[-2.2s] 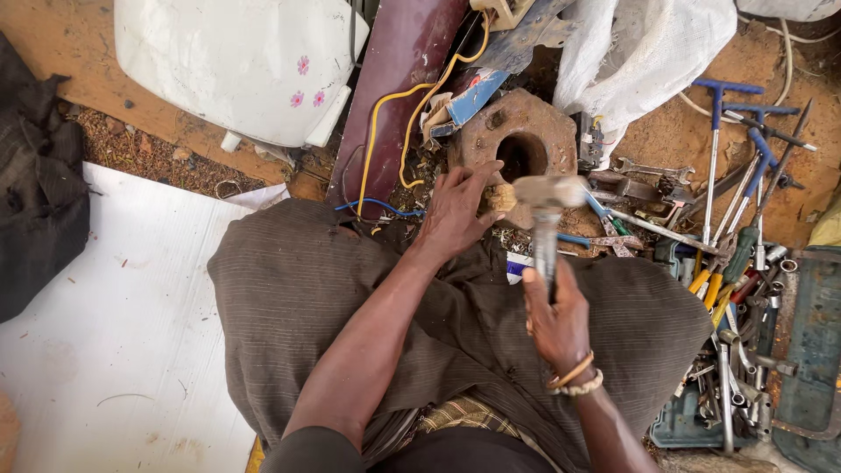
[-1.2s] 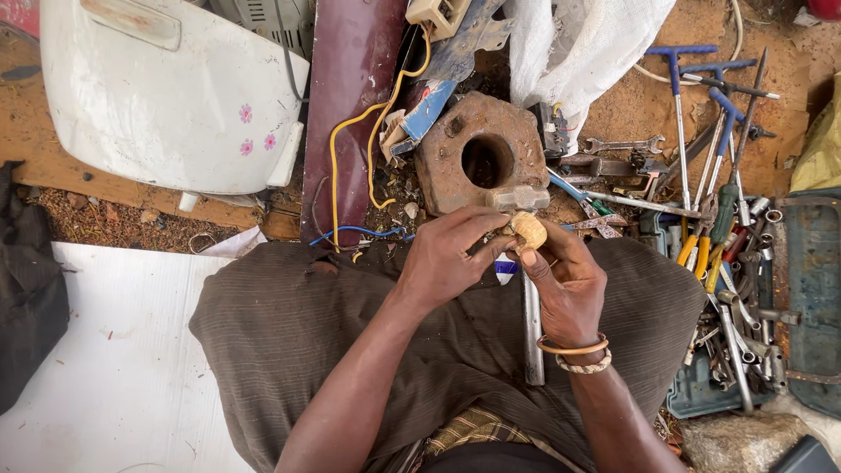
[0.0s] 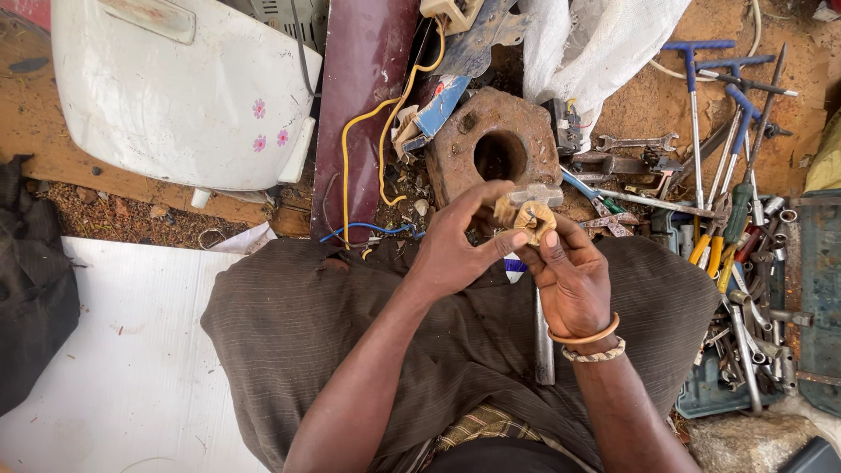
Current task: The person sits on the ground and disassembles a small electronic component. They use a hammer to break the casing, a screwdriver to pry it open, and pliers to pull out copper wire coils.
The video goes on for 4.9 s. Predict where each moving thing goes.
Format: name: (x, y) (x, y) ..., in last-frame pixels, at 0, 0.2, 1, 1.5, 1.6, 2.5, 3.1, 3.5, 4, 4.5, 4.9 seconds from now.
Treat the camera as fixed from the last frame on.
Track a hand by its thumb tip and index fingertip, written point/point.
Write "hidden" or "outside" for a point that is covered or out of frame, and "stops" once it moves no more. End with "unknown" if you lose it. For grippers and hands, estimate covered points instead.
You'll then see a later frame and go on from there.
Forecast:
small tape-wrapped coil component: (530, 219) (531, 225) (542, 219) (547, 237) (544, 237) (542, 240) (552, 248) (538, 252) (542, 229) (528, 228) (522, 230)
left hand: (515, 231)/(503, 195) (528, 233)/(524, 205) (532, 231)/(529, 206) (524, 236)/(534, 213) (528, 238)/(538, 217) (519, 230)/(509, 220) (533, 260)/(534, 238) (520, 250)/(513, 235) (526, 245)/(536, 226) (519, 239)/(527, 231) (529, 255)/(516, 224)
right hand: (552, 236)/(544, 215) (549, 239)/(547, 214) (554, 236)/(573, 216) (548, 232)/(553, 211) (549, 236)/(555, 217) (544, 250)/(548, 221) (559, 251)/(551, 225) (553, 257)/(541, 222) (538, 246)/(561, 228) (543, 244)/(547, 234) (573, 233)/(574, 231)

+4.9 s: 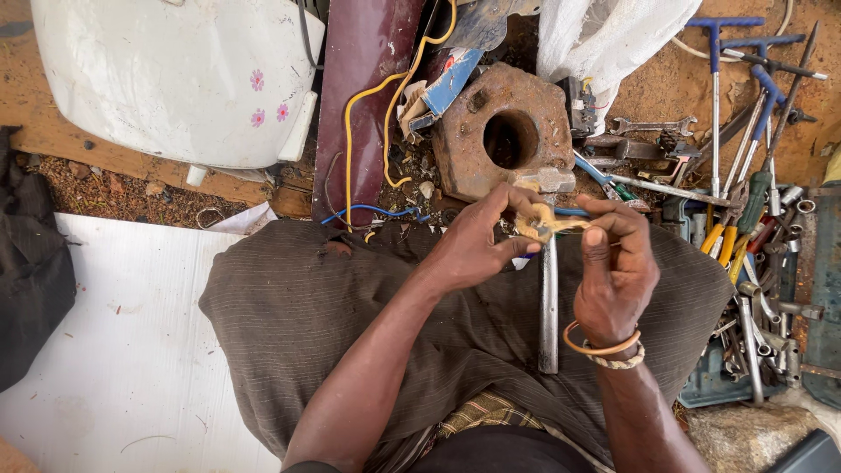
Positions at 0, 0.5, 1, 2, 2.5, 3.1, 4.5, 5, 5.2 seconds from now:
small tape-wrapped coil component: (534, 221) (538, 247) (545, 243) (543, 237) (549, 223) (508, 192) (520, 259) (551, 213) (555, 206)
left hand: (540, 246)/(527, 214) (526, 266)/(544, 220) (525, 254)/(549, 215) (533, 252)/(554, 211) (540, 220)/(544, 223) (491, 173)/(502, 197) (530, 230)/(524, 248) (517, 214)/(512, 194) (489, 213)/(471, 155)
right hand: (586, 225)/(587, 223) (573, 222)/(579, 216) (580, 220)/(589, 212) (531, 255)/(549, 234) (539, 242)/(572, 216) (573, 234)/(578, 221) (528, 271)/(521, 259) (546, 234)/(556, 187) (561, 226)/(563, 185)

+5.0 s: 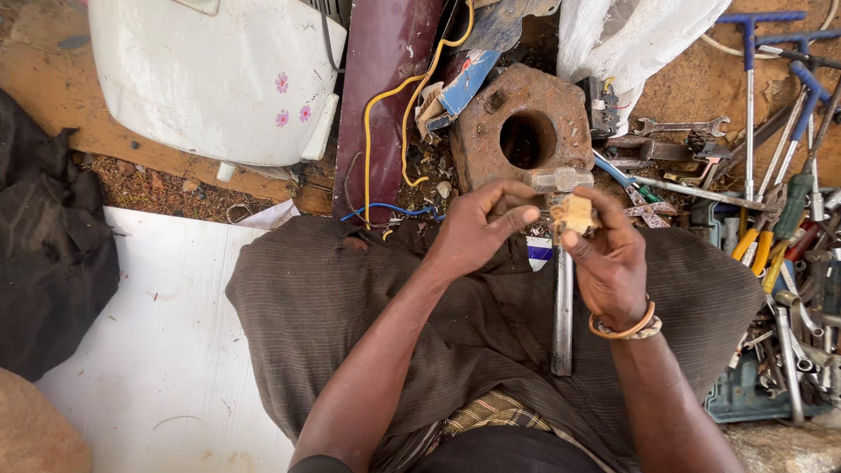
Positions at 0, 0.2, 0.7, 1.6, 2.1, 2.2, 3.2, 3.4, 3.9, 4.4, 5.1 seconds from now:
small tape-wrapped coil component: (572, 215) (576, 208) (543, 209) (559, 207) (552, 217) (551, 221) (508, 232) (512, 231) (521, 232) stops
left hand: (536, 216)/(532, 196) (508, 215)/(490, 156) (506, 221)/(504, 210) (523, 233)/(513, 205) (520, 220)/(513, 211) (504, 216)/(490, 216) (479, 215)/(501, 223) (504, 220)/(490, 202) (514, 235)/(512, 221) (456, 196)/(464, 206) (501, 225)/(498, 220)
right hand: (565, 237)/(577, 189) (582, 229)/(585, 187) (552, 226)/(559, 183) (548, 231)/(568, 187) (545, 240)/(557, 194) (541, 243)/(550, 198) (497, 257)/(521, 219) (499, 252)/(520, 215) (505, 252)/(522, 209) (511, 238)/(533, 201) (518, 254)/(538, 212)

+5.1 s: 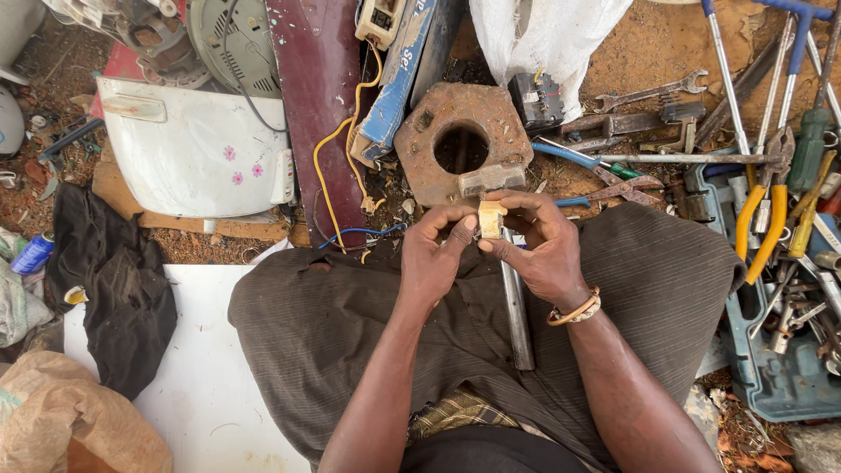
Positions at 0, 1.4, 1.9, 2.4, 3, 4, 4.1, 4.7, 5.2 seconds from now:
small tape-wrapped coil component: (490, 219) (490, 222) (508, 206) (492, 219) (478, 227) (504, 209) (520, 199) (491, 220) (491, 225)
left hand: (473, 222)/(475, 218) (394, 200)/(411, 199) (337, 191)/(310, 173) (464, 220)/(470, 206) (470, 224)/(469, 206) (305, 208)/(314, 197) (304, 206)/(289, 194) (467, 220)/(481, 214) (469, 233)/(449, 199)
right hand: (485, 248)/(501, 204) (486, 239)/(492, 202) (505, 223)/(519, 181) (487, 241)/(501, 198) (469, 248)/(480, 210) (489, 227)/(502, 188) (504, 219)/(519, 179) (481, 245)/(495, 199) (480, 247)/(490, 204)

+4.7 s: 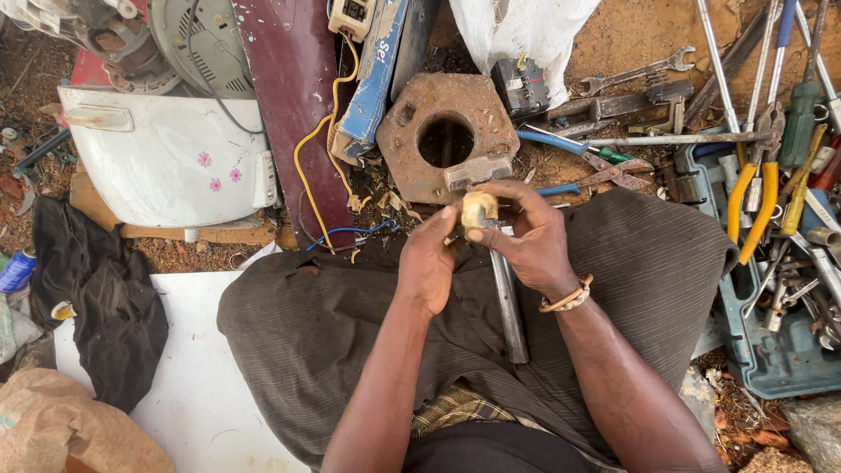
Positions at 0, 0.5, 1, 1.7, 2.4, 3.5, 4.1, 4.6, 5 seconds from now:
small tape-wrapped coil component: (478, 212) (478, 217) (474, 215) (481, 202) (460, 215) (429, 206) (379, 195) (408, 232) (460, 230)
strip of yellowish tape: hidden hidden hidden hidden hidden (446, 220) (483, 247) (455, 145) (434, 172)
left hand: (454, 213)/(469, 206) (456, 227)/(434, 193) (415, 201)/(415, 199) (282, 211)/(281, 201) (458, 221)/(447, 189) (441, 215)/(422, 192) (383, 199)/(367, 183) (404, 231)/(403, 210) (449, 232)/(455, 211)
right hand: (469, 238)/(481, 190) (468, 239)/(476, 196) (464, 236)/(475, 191) (471, 223)/(489, 182) (458, 244)/(467, 202) (461, 247)/(467, 239) (589, 258)/(527, 252) (518, 200)/(539, 160) (478, 227)/(476, 213)

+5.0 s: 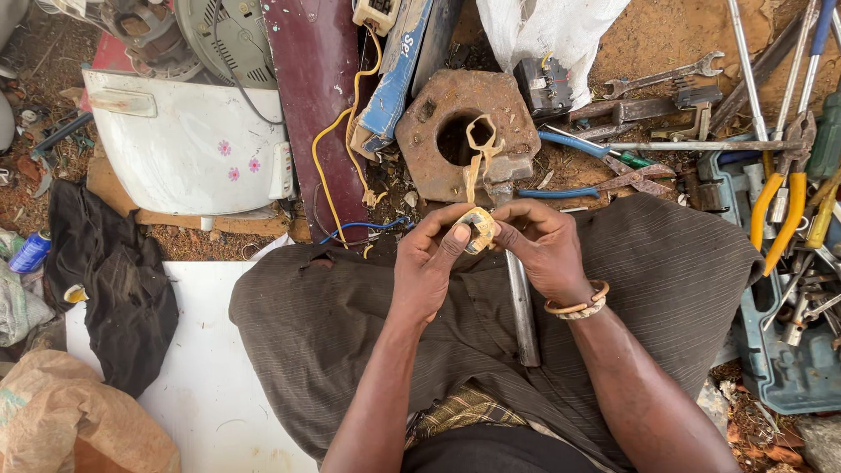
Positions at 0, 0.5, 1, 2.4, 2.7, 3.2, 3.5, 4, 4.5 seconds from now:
small tape-wrapped coil component: (476, 230) (464, 229) (480, 216) (545, 178) (497, 208) (489, 208) (486, 226) (494, 215) (483, 207)
strip of yellowish tape: (478, 155) (478, 155) (478, 155) (389, 225) (332, 278) (383, 268) stops
left hand: (466, 232)/(472, 211) (461, 226)/(461, 207) (473, 233)/(465, 218) (373, 219)/(375, 226) (455, 234)/(429, 189) (476, 222)/(469, 211) (475, 217)/(471, 207) (480, 217)/(477, 206) (483, 224)/(489, 215)
right hand: (494, 227)/(492, 214) (499, 237)/(474, 221) (490, 235)/(481, 215) (521, 188)/(552, 162) (489, 220)/(502, 182) (486, 227)/(489, 182) (484, 237)/(474, 193) (486, 232)/(489, 190) (479, 229)/(487, 192)

